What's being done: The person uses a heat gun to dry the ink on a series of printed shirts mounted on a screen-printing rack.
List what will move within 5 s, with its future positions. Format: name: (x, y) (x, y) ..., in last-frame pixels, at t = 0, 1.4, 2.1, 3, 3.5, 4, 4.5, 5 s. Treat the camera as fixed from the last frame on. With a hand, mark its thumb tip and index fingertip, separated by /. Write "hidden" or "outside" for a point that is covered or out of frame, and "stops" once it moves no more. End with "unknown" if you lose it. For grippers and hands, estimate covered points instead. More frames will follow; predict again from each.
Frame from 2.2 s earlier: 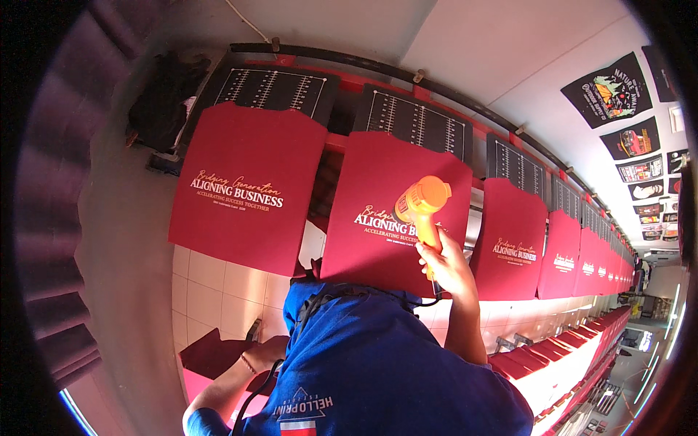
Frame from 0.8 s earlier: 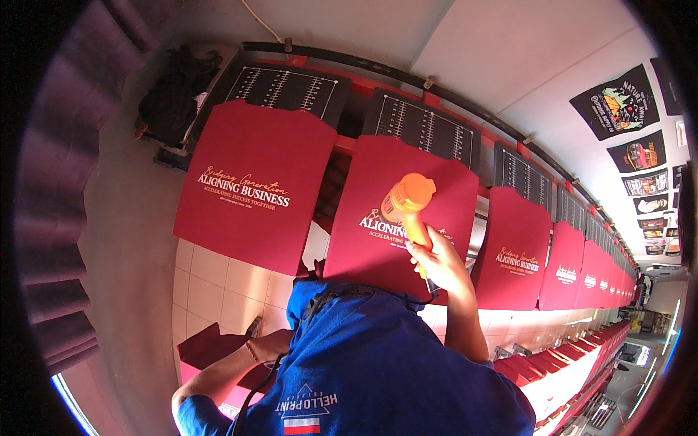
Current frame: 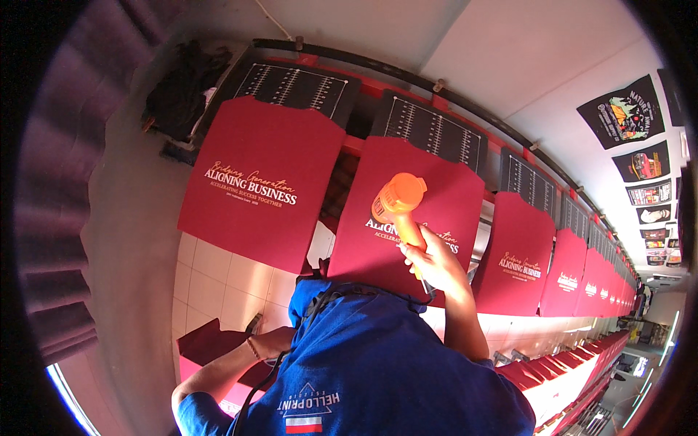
orange heat gun: (400, 204) (399, 225) (407, 225) (426, 232) (438, 236) (448, 240) (458, 243) (466, 245)
left hand: (304, 354)/(312, 342) (330, 373)/(330, 361) (333, 375)/(339, 370) (342, 375)/(340, 366) (339, 377)/(338, 367) unknown
right hand: (402, 248)/(405, 239) (408, 266)/(410, 256) (416, 266)/(416, 253) (434, 270)/(433, 256) (442, 275)/(443, 265) (449, 277)/(450, 261) (457, 279)/(457, 262) (464, 280)/(464, 264)

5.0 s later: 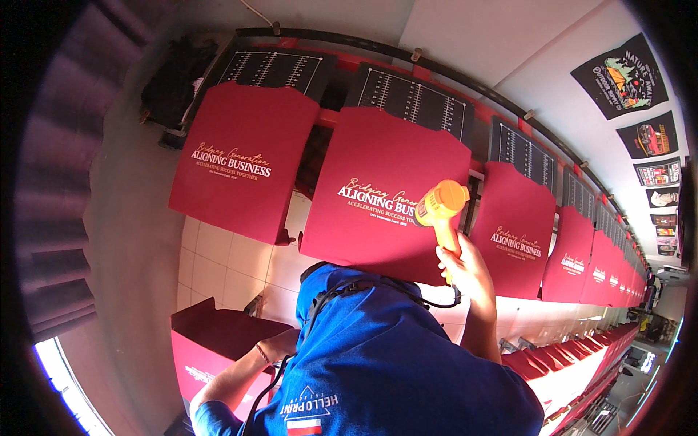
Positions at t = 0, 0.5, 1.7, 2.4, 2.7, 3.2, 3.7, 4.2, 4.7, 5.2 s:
orange heat gun: (443, 211) (456, 217) (247, 143) (173, 126) (172, 129) (171, 129) (181, 121) (180, 126) (184, 125) (189, 126)
right hand: (440, 250)/(443, 233) (452, 254)/(453, 242) (251, 178)/(258, 172) (177, 152)/(182, 146) (176, 155)/(182, 149) (175, 153)/(181, 146) (184, 145)/(191, 138) (183, 150)/(190, 144) (186, 152)/(194, 144) (191, 154)/(198, 145)

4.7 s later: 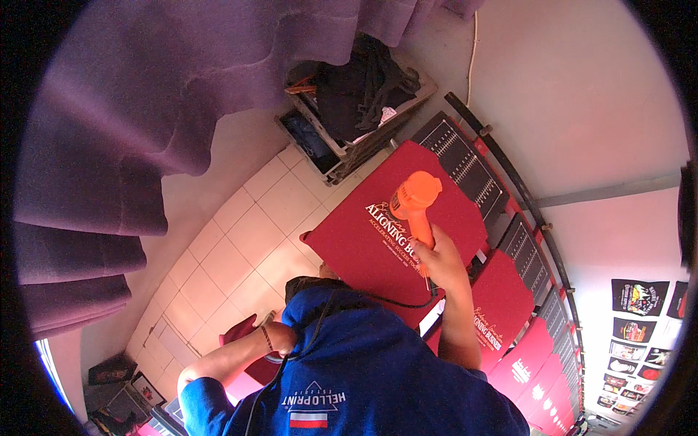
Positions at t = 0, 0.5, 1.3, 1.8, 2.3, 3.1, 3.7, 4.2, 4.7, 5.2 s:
orange heat gun: (416, 203) (420, 208) (423, 212) (428, 221) (424, 225) (448, 232) (448, 240) (453, 248) (462, 258) (468, 258)
left hand: (282, 355)/(283, 350) (282, 354)/(284, 349) (282, 354)/(284, 349) (281, 354)/(284, 350) (279, 354)/(281, 349) (269, 352)/(276, 347) (277, 356)/(277, 347) (280, 369)/(278, 359) (287, 307)/(285, 297) (201, 316)/(200, 323)
right hand: (414, 243)/(415, 232) (417, 248)/(417, 235) (420, 250)/(422, 246) (426, 259)/(429, 251) (421, 264)/(424, 256) (439, 268)/(439, 263) (441, 276)/(443, 264) (444, 284)/(446, 275) (452, 293)/(454, 284) (457, 291)/(458, 281)

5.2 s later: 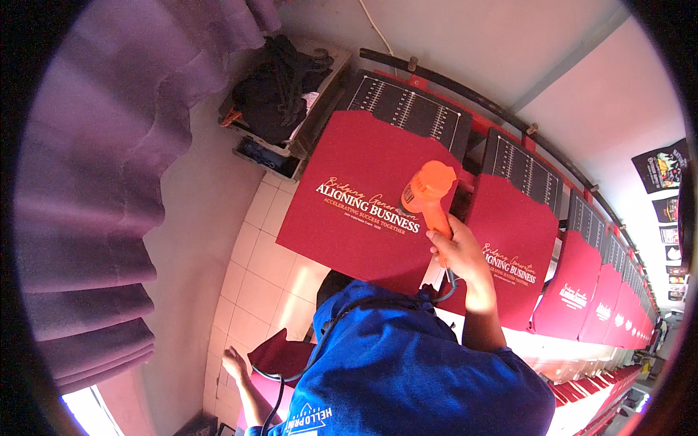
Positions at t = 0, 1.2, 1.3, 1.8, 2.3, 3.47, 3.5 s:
orange heat gun: (429, 194) (440, 207) (443, 209) (429, 223) (429, 222) (400, 212) (400, 211)
left hand: (232, 344)/(235, 351) (241, 344)/(247, 354) stops
right hand: (429, 233)/(430, 222) (438, 246)/(439, 236) (440, 247)/(440, 236) (431, 263)/(431, 254) (431, 265)/(430, 252) (405, 252)/(406, 238) (404, 252)/(406, 238)

